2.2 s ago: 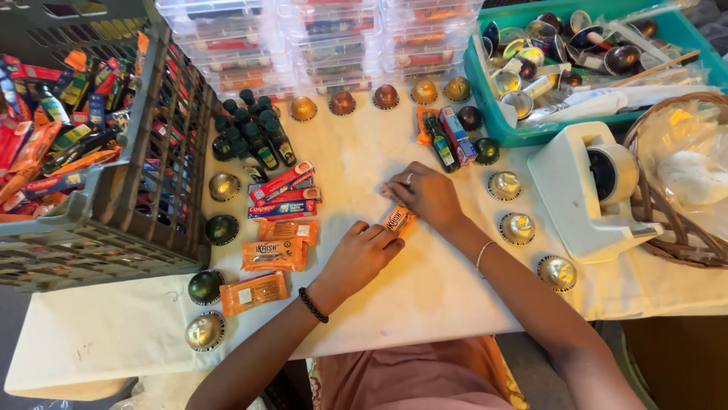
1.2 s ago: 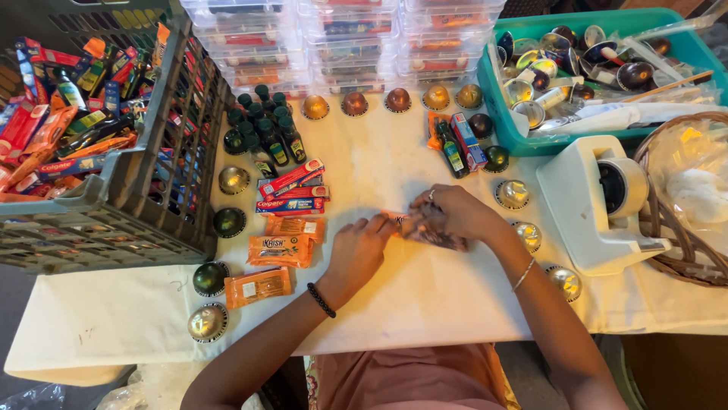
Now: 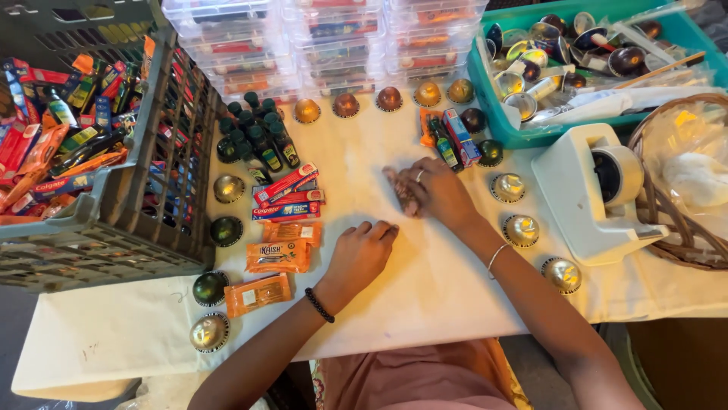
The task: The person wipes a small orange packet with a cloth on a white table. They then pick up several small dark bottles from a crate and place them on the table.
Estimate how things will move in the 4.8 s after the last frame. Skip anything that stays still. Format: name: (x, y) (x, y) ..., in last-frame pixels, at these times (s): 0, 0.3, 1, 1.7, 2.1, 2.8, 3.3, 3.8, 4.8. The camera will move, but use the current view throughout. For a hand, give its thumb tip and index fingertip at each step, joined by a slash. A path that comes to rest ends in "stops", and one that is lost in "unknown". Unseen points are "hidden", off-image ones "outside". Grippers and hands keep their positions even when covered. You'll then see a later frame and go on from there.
small orange packet: hidden hidden (391, 228) (398, 220) (389, 231) (390, 227) (391, 223) (397, 214) (400, 207)
pinkish-brown patterned cloth: (404, 191) (398, 204) (396, 198) (417, 201) (393, 219) (394, 207) (401, 200) (409, 180) (412, 170)
right hand: (411, 195)/(404, 181) (406, 207)/(397, 189) (405, 207)/(390, 191) (428, 209)/(413, 198) (403, 225)/(387, 220) (402, 206)/(384, 190) (406, 210)/(398, 191) (408, 188)/(405, 171) (412, 184)/(413, 159)

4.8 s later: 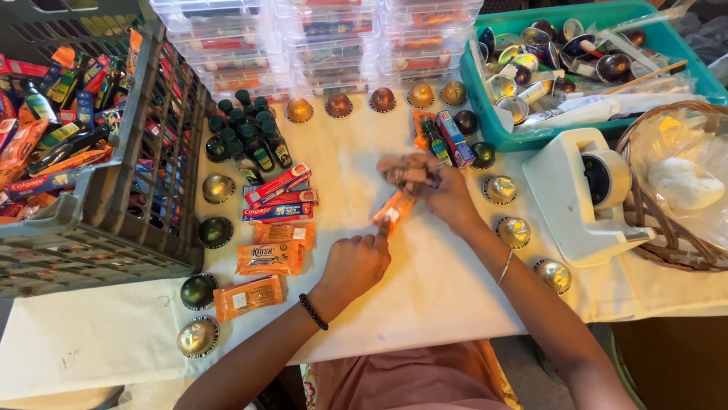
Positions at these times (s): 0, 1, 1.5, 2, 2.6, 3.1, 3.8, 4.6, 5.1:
small orange packet: (395, 210) (398, 215) (393, 200) (389, 225) (386, 200) (392, 213) (400, 230) hidden hidden
pinkish-brown patterned cloth: (407, 173) (404, 203) (414, 203) (388, 208) (390, 215) (386, 214) (400, 206) (388, 215) (399, 213)
left hand: (383, 249)/(382, 220) (386, 248)/(388, 216) (384, 239)/(382, 208) (384, 247)/(385, 227) (380, 237)/(373, 233) (383, 250)/(385, 240) (385, 260)/(398, 238) (384, 249)/(375, 249) (392, 258)/(384, 254)
right hand: (407, 186)/(408, 162) (417, 209)/(409, 192) (421, 188)/(410, 192) (394, 211)/(382, 202) (399, 229)/(391, 212) (394, 213)/(390, 192) (412, 197)/(405, 182) (393, 207)/(388, 177) (396, 197)/(399, 186)

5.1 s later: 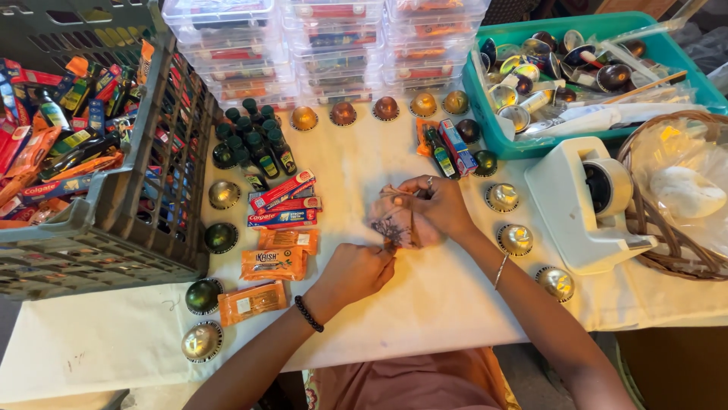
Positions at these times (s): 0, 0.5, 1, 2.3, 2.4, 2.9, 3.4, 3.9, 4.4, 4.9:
small orange packet: hidden (388, 187) (380, 190) (388, 221) (391, 222) (412, 243) (407, 221) (396, 240) (398, 244) (397, 195)
pinkish-brown patterned cloth: (402, 218) (429, 192) (433, 191) (428, 184) (416, 193) (394, 211) (406, 192) (429, 178) (389, 213) (426, 185)
left hand: (394, 263)/(387, 258) (386, 252)/(386, 235) (388, 242)/(378, 210) (380, 245)/(383, 224) (389, 257)/(392, 234) (394, 269)/(405, 254) (395, 276)/(411, 262) (391, 262)/(403, 246) (401, 281)/(406, 266) (395, 259)/(391, 254)
right hand: (399, 202)/(401, 191) (448, 177)/(443, 162) (458, 169)/(449, 162) (465, 156)/(447, 154) (427, 175)/(425, 175) (395, 214)/(402, 207) (414, 190)/(416, 180) (429, 171)/(424, 171) (397, 211)/(408, 212) (443, 174)/(446, 180)

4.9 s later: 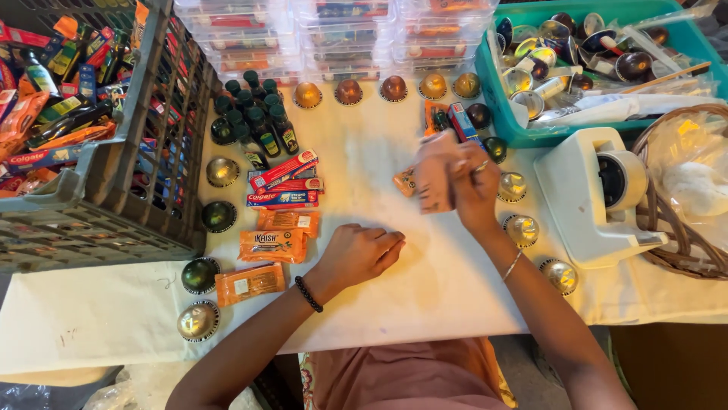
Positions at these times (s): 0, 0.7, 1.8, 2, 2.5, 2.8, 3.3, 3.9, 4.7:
small orange packet: (406, 181) (412, 192) (402, 208) (395, 179) (396, 188) (376, 202) (399, 191) (405, 192) (414, 205)
pinkish-brown patterned cloth: (437, 172) (428, 171) (413, 171) (416, 164) (440, 155) (389, 188) (419, 165) (443, 153) (408, 168)
left hand: (401, 246)/(396, 241) (393, 235)/(401, 211) (398, 240)/(389, 237) (395, 237)/(382, 243) (394, 230)/(386, 197) (389, 232)/(381, 212) (388, 233)/(383, 206) (399, 238)/(402, 201) (399, 243)/(400, 219)
right hand: (456, 161)/(457, 168) (430, 170)/(436, 175) (415, 178)/(422, 185) (420, 169)/(427, 160) (444, 156)/(440, 158) (398, 190)/(396, 179) (420, 175)/(422, 168) (443, 149)/(441, 154) (412, 169)/(414, 167)

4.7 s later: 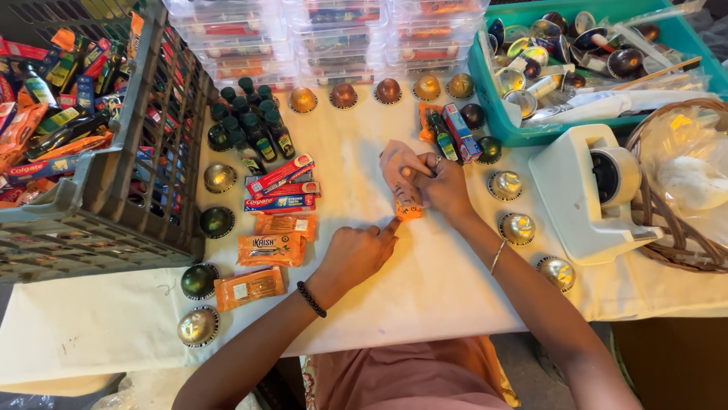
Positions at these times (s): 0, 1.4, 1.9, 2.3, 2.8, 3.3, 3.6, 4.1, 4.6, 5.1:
small orange packet: (408, 206) (392, 193) (385, 209) (385, 213) (384, 217) (368, 196) (360, 182) (383, 203) (368, 209) (369, 207)
pinkish-brown patterned cloth: (402, 170) (418, 164) (445, 160) (403, 180) (395, 185) (426, 179) (381, 211) (420, 175) (379, 193) (386, 190)
left hand: (395, 244)/(395, 220) (394, 244)/(395, 228) (393, 237)/(385, 232) (395, 244)/(386, 239) (397, 243)/(382, 247) (394, 233)/(387, 210) (379, 235)/(365, 200) (382, 233)/(374, 195) (367, 224)/(360, 178) (372, 225)/(363, 183)
right hand: (405, 171)/(407, 168) (420, 160)/(423, 150) (449, 153)/(446, 144) (402, 178)/(407, 172) (404, 183)/(407, 183) (438, 170)/(428, 156) (381, 218)/(378, 179) (424, 169)/(430, 164) (395, 210)/(387, 203) (396, 207)/(391, 198)

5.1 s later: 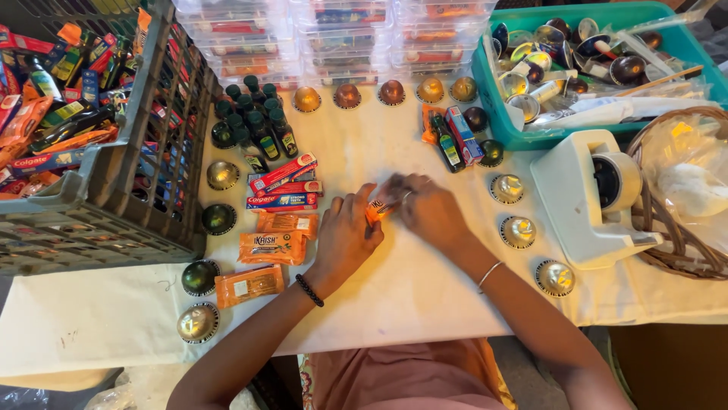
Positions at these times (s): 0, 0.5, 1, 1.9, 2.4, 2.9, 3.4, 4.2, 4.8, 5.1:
small orange packet: (374, 206) (376, 207) (378, 203) (385, 194) (384, 195) (387, 201) (390, 216) hidden hidden (396, 220)
pinkish-brown patterned cloth: (391, 190) (391, 189) (387, 189) (411, 193) (394, 207) (430, 165) (385, 191) (412, 196) (372, 199) (389, 181)
left hand: (377, 225)/(369, 182) (379, 226)/(370, 189) (378, 229)/(368, 221) (379, 227)/(370, 215) (368, 225)/(374, 220) (367, 214)/(371, 211) (373, 237)/(381, 216) (376, 221)/(362, 185) (382, 258)/(402, 245) (384, 261)/(406, 250)
right hand: (401, 208)/(396, 199) (402, 209)/(397, 201) (399, 208)/(388, 193) (418, 194)/(409, 188) (408, 219)/(405, 217) (436, 173)/(426, 159) (391, 211)/(374, 197) (411, 196)/(410, 189) (381, 213)/(366, 199) (392, 188)/(388, 180)

